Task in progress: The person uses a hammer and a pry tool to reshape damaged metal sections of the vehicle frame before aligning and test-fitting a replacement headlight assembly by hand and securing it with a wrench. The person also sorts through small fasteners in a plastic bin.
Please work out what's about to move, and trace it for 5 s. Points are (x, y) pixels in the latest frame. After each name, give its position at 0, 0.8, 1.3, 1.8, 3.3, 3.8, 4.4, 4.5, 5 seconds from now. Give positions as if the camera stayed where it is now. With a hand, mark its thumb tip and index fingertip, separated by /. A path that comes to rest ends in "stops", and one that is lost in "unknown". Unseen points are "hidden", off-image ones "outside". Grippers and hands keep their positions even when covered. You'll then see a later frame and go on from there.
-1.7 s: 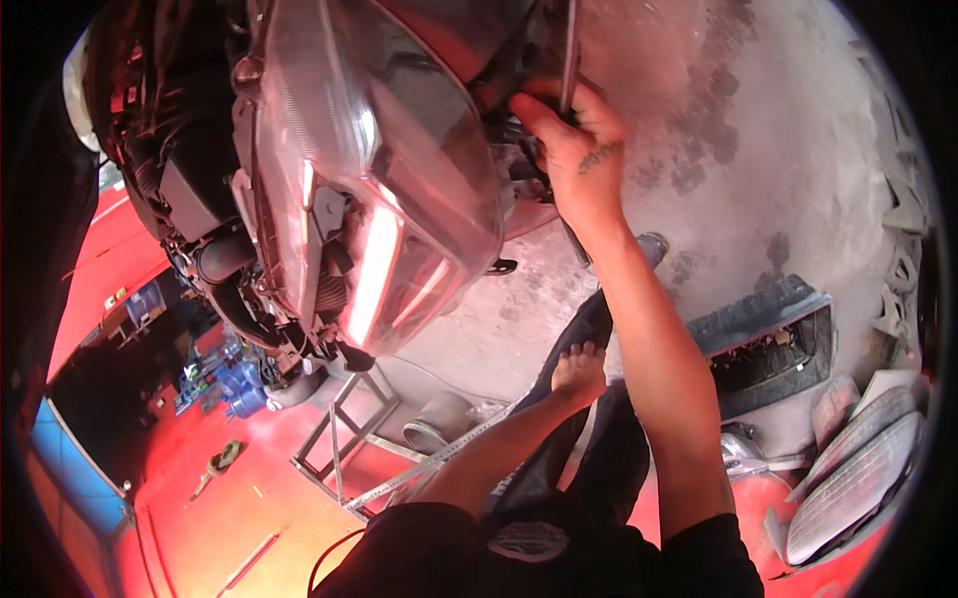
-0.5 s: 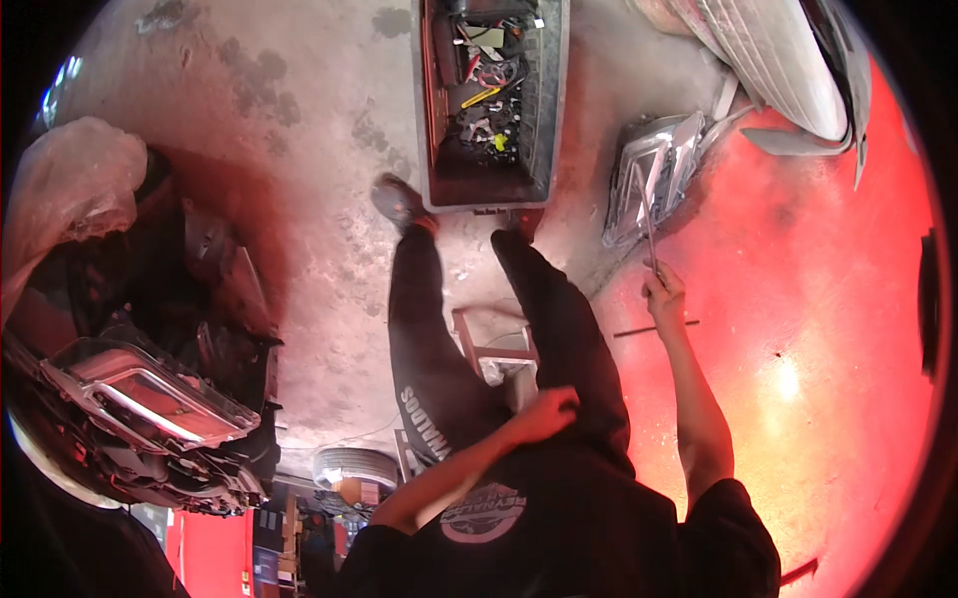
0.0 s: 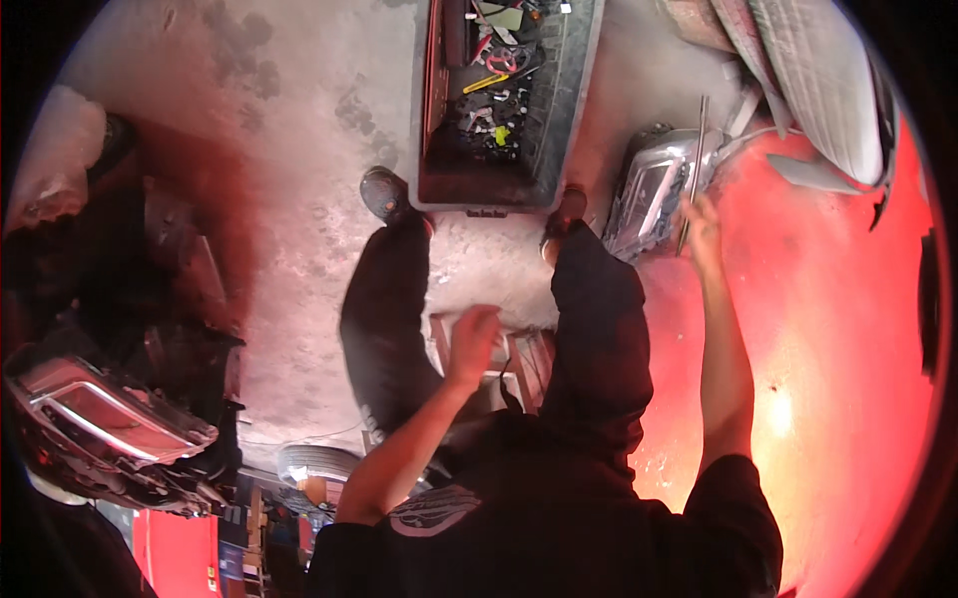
long metal socket wrench: (696, 176) (605, 99) (595, 89) (597, 79) (597, 90) (597, 90) hidden hidden hidden
dark gray plastic bin: (501, 93) (501, 93) (511, 120) (512, 117) (515, 109) (513, 110) (509, 124) stops
left hand: (502, 325)/(505, 317) (469, 242)/(441, 234) (482, 201)/(451, 202) (485, 198)/(453, 194) (485, 198)/(450, 193) (482, 196)/(452, 190) (488, 196)/(464, 193) stops
right hand: (684, 198)/(680, 198) (597, 84)/(604, 83) (589, 80)/(601, 82) (590, 78)/(603, 80) (612, 55)/(612, 57) (534, 64)/(525, 61) (508, 104)/(489, 110) (503, 123)/(487, 129) (501, 128)/(491, 135)

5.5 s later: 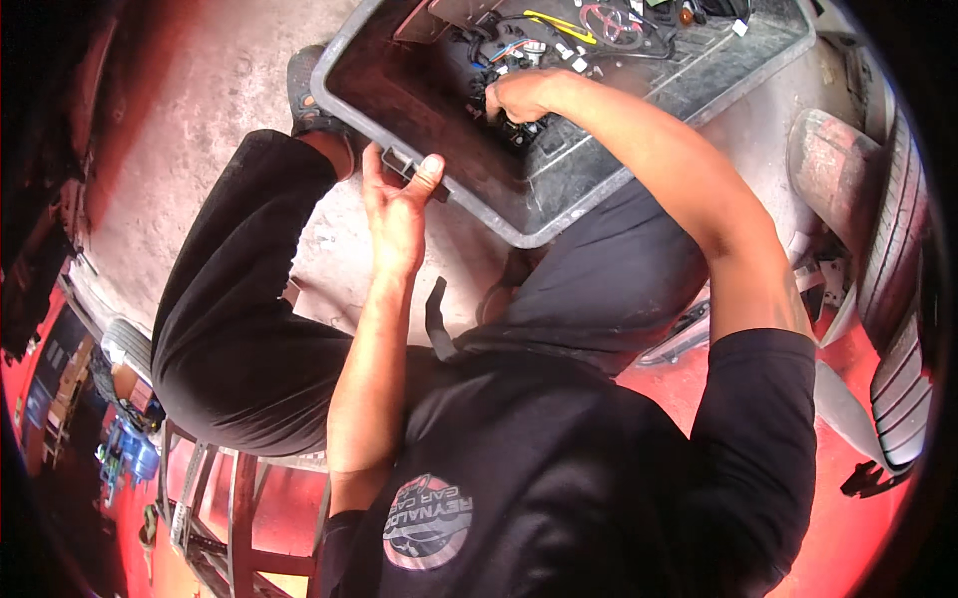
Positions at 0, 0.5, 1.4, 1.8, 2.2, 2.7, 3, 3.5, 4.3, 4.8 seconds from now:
right hand: (518, 107)/(493, 115) (533, 106)/(522, 115) (527, 94)/(498, 100) (525, 134)/(512, 140) (535, 114)/(514, 123) (541, 93)/(531, 104) (528, 121)/(502, 127) (547, 63)/(550, 67) (547, 68)/(539, 70) (568, 44)/(570, 46)

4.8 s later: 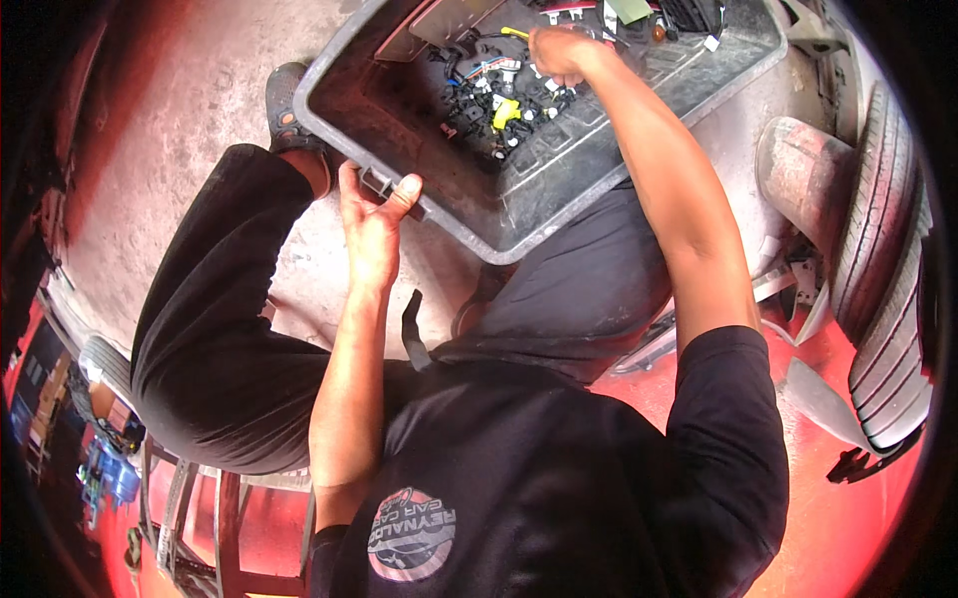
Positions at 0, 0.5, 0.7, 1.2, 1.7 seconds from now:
dark gray plastic bin: (528, 85) (535, 84) (532, 82) (535, 79) (549, 67)
right hand: (545, 64)/(546, 65) (530, 41)/(539, 30) (542, 40)/(538, 33) (544, 49)/(544, 26) (583, 7)/outside

